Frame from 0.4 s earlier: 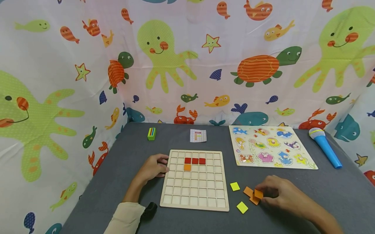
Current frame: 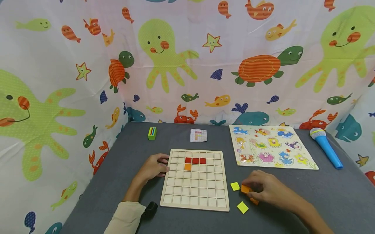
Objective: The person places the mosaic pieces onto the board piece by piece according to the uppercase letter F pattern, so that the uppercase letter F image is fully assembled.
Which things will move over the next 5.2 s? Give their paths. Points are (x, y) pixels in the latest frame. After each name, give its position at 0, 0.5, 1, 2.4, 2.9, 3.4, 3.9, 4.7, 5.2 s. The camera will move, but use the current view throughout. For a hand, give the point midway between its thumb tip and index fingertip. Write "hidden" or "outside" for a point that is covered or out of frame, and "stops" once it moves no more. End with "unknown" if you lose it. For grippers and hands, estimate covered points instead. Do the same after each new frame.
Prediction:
orange square mosaic tile: (246, 189) (228, 184) (212, 176) (188, 174) stops
right hand: (243, 188) (227, 182) (212, 176) (189, 173) (188, 173) (189, 173) (198, 174) (223, 180) (236, 184)

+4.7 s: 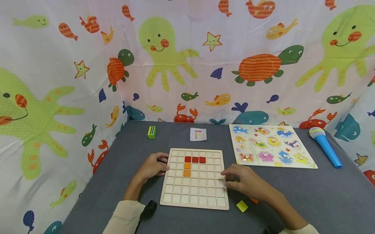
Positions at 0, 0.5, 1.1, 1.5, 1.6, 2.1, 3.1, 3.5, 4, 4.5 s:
orange square mosaic tile: (254, 200) (254, 200) (254, 200) (254, 199) (254, 200) (255, 202) (249, 196) (237, 192) (221, 186) (206, 183)
right hand: (223, 179) (236, 184) (246, 188) (249, 192) (250, 193) (253, 199) (248, 195) (235, 191) (219, 186) (206, 183)

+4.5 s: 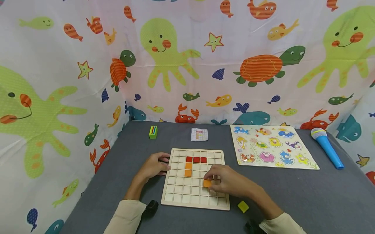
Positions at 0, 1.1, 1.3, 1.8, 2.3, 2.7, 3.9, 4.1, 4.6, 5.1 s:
orange square mosaic tile: (207, 183) (189, 180) stops
right hand: (207, 183) (189, 180) (188, 180) (188, 180) (191, 179) (203, 179) (237, 184) (240, 185) (244, 189) (248, 192)

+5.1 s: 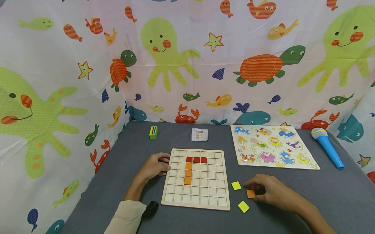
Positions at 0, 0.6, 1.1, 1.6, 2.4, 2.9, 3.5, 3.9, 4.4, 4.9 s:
orange square mosaic tile: (251, 194) (250, 193) (245, 190) (232, 186) (210, 188) (198, 187) (188, 188) stops
right hand: (248, 192) (248, 193) (243, 190) (231, 186) (209, 188) (197, 187) (188, 187) (187, 188) (188, 188) (193, 185)

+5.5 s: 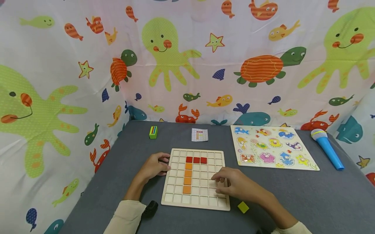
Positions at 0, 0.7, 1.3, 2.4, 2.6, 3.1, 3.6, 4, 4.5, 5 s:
yellow square mosaic tile: (237, 186) (237, 186) (236, 186) (235, 184) (232, 181) (217, 177) (205, 175) (199, 174) (196, 173) (195, 174)
right hand: (214, 184) (229, 187) (232, 186) (234, 184) (230, 181) (218, 177) (206, 174) (201, 173) (198, 172) (197, 173)

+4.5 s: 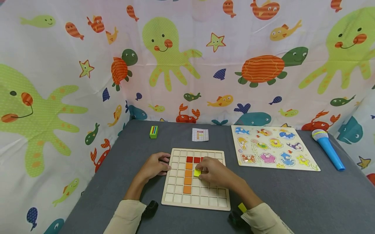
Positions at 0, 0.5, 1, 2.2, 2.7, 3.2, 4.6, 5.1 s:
yellow square mosaic tile: (243, 207) (243, 207) (243, 207) (243, 207) (243, 207) (243, 208) (241, 199) (231, 190)
right hand: (199, 172) (197, 173) (198, 173) (226, 182) (236, 189) (240, 197) (238, 198) (229, 188)

